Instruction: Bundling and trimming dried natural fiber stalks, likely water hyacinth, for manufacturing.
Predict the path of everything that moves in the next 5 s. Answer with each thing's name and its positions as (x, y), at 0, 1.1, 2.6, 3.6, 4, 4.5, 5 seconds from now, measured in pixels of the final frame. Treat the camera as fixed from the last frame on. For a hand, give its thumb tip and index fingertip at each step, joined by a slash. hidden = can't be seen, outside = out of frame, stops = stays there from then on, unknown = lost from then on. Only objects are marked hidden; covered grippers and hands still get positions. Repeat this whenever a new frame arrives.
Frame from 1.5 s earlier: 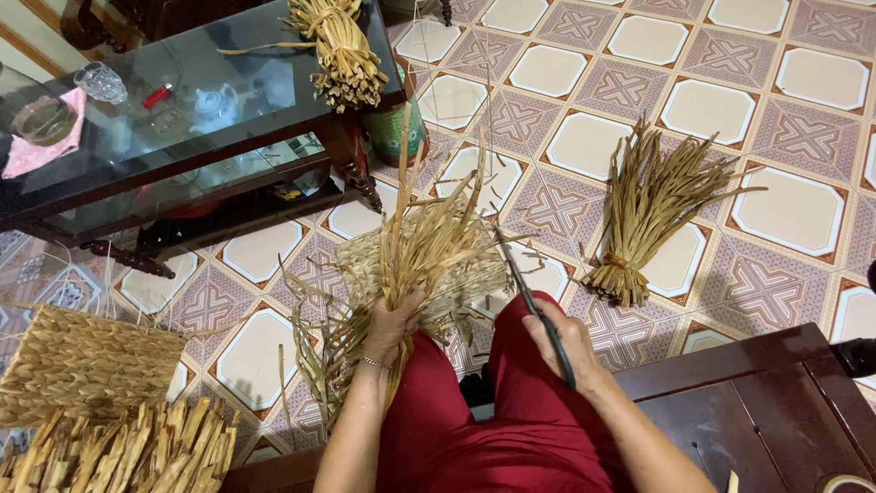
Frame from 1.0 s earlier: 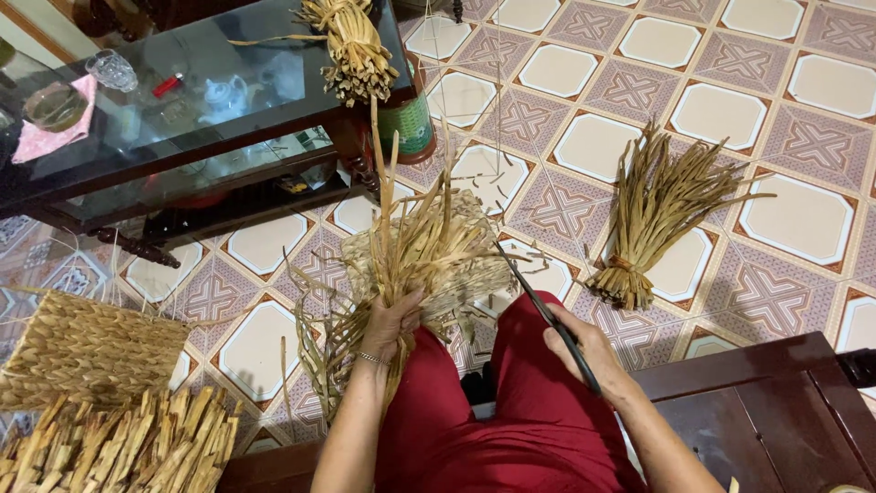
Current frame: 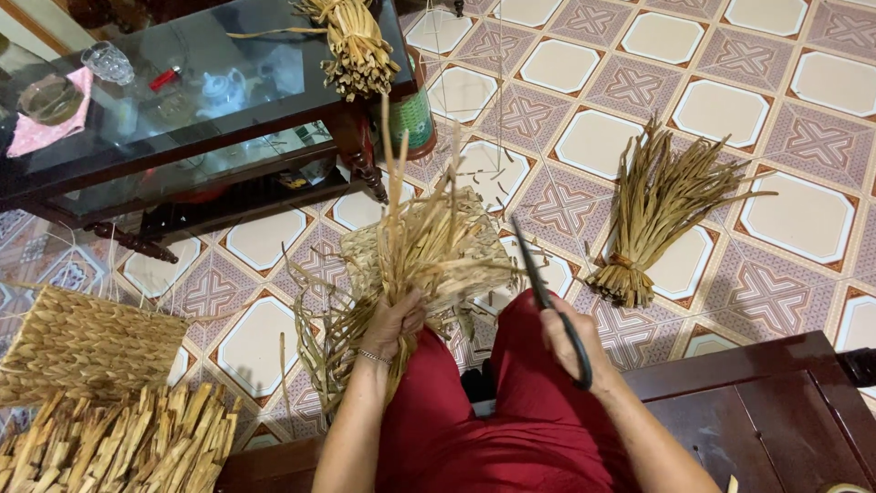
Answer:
large black-handled scissors: (545, 301) (528, 329) (532, 331) (579, 355) (725, 383) (746, 423) (739, 432)
loose bundle of dried stalks: (409, 278) (415, 273) (423, 270) (421, 270) (429, 272) (451, 273) (505, 319)
left hand: (418, 289)/(419, 292) (426, 283)/(433, 290) (431, 279)/(434, 293) (424, 264)/(433, 284) (439, 277)/(443, 266) (472, 284)/(473, 288) (528, 324)/(522, 298)
right hand: (546, 315)/(532, 307) (528, 342)/(524, 321) (530, 338)/(531, 331) (581, 360)/(579, 376) (715, 401)/(744, 386) (746, 458)/(768, 428) (479, 383)/(482, 318)

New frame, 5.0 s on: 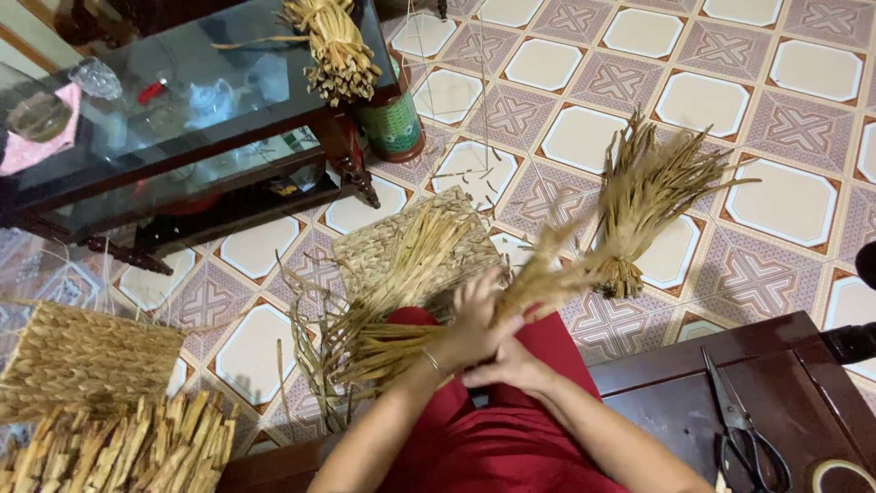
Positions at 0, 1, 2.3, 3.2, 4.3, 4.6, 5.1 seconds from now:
loose bundle of dried stalks: (495, 315) (490, 312) (352, 263) (446, 397) (437, 400) (453, 399) (449, 389)
loose bundle of dried stalks: (405, 271) (405, 271) (405, 271) (405, 271) (405, 271) (405, 271) (365, 206)
left hand: (517, 319)/(511, 294) outside (330, 239)/(331, 229) (500, 410)/(498, 346) (365, 308)/(366, 290) (404, 302)/(386, 288) (437, 298)/(394, 259)
right hand: (471, 380)/(473, 316) (479, 299)/(474, 298) (513, 294)/(482, 303) (570, 306)/(546, 291) (502, 405)/(493, 366) (498, 413)/(489, 360) (484, 400)/(473, 361)

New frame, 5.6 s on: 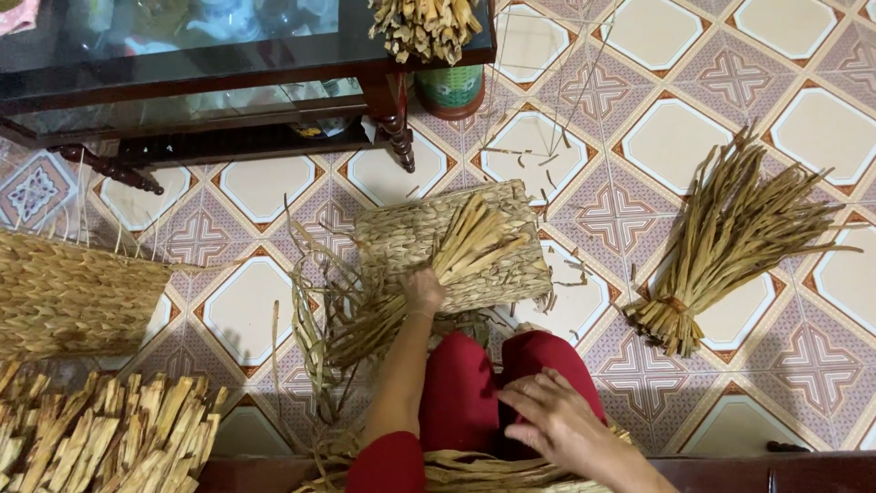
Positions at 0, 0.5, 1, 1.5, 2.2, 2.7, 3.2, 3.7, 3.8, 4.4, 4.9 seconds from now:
loose bundle of dried stalks: (433, 277) (502, 339) outside outside hidden hidden hidden hidden hidden hidden hidden
left hand: (440, 288)/(432, 281) (460, 287)/(451, 263) (523, 365)/(517, 308) (506, 313)/(512, 309) (604, 321)/(594, 292) (502, 298)/(507, 275) (516, 372)/(514, 354) (542, 344)/(533, 296) (567, 365)/(548, 308) (517, 326)/(522, 320) (531, 349)/(525, 340)
right hand: (506, 433)/(504, 393) (501, 319)/(502, 279) (541, 323)/(531, 293) (554, 357)/(545, 320) (506, 388)/(516, 331) (538, 372)/(532, 341) (546, 372)/(538, 326) (516, 387)/(525, 323) (513, 387)/(526, 322) (528, 381)/(513, 337) (525, 374)/(521, 332)

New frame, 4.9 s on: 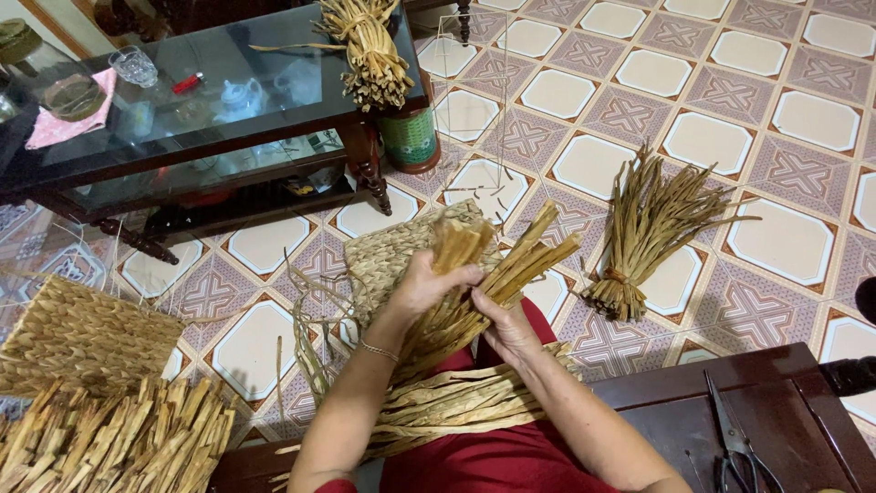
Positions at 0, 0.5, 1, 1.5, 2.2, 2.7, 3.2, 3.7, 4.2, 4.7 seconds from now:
left hand: (473, 268)/(470, 269) (494, 259)/(487, 258) (456, 272)/(449, 266) (464, 303)/(458, 300) (463, 312)/(453, 301) (450, 286)/(445, 287) (445, 280)/(443, 279) (467, 256)/(458, 260) (480, 271)/(474, 260) (481, 267)/(476, 256)
right hand: (475, 294)/(472, 276) (455, 308)/(462, 285) (492, 281)/(494, 275) (498, 279)/(500, 272) (494, 283)/(492, 274) (493, 275)/(497, 264) (499, 275)/(507, 267) (462, 306)/(473, 275) (464, 307)/(467, 292) (451, 302)/(468, 277)

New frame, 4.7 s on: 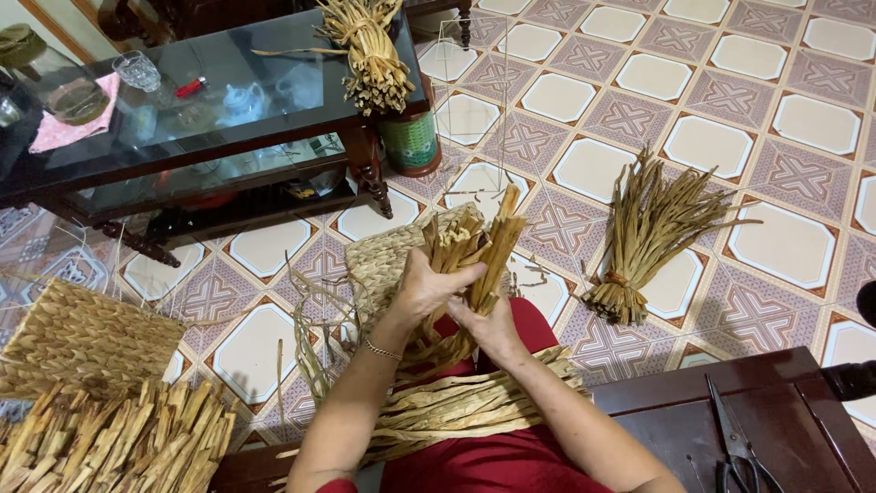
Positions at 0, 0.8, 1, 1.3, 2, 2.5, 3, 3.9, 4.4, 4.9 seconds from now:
loose bundle of dried stalks: (460, 285) (456, 293) (447, 291) (442, 290) (451, 291) (447, 285) (437, 281) (443, 277) (400, 169) (432, 170)
left hand: (480, 268)/(474, 257) (476, 284)/(457, 265) (464, 270)/(452, 261) (467, 262)/(464, 248) (462, 287)/(450, 273) (474, 279)/(464, 266) (471, 279)/(456, 267) (473, 264)/(471, 253) (432, 165)/(431, 158) (462, 137)/(445, 115)
right hand: (450, 303)/(467, 278) (464, 296)/(468, 282) (466, 293)/(460, 285) (452, 302)/(455, 288) (489, 271)/(493, 271) (457, 295)/(453, 286) (475, 282)/(467, 283) (469, 245)/(461, 189) (475, 242)/(503, 163) (440, 268)/(460, 172)

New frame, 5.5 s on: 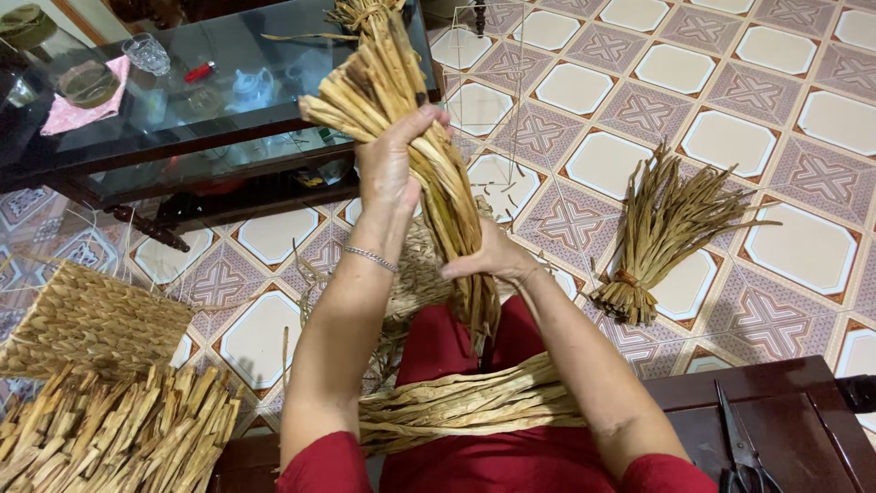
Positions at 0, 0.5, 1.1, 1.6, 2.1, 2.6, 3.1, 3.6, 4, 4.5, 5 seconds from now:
large black-handled scissors: (740, 446) (740, 446) (740, 446) (740, 446) (740, 446) (740, 446) (761, 463) (756, 467) (762, 452) (705, 326) (691, 315)
loose bundle of dried stalks: (427, 171) (418, 160) (481, 243) (508, 253) (511, 236) (460, 240) (441, 223) (430, 215) (431, 221) stops
left hand: (429, 110)/(426, 102) (334, 112)/(335, 103) (362, 262)/(391, 248) (489, 310)/(457, 234) (487, 262)/(492, 210) (480, 232)/(482, 239) (460, 205)/(462, 216) (451, 205)/(450, 214) (455, 213)/(452, 221) (458, 222)/(456, 230) (456, 222)/(452, 230)
right hand: (448, 274)/(440, 223) (514, 173)/(514, 164) (520, 220)/(522, 217) (486, 263)/(489, 251) (549, 224)/(552, 187) (720, 418)/(748, 408) (726, 482)/(754, 473) (734, 491)/(750, 481) (739, 441)/(766, 437) (652, 321)/(637, 323) (617, 316)/(597, 305)

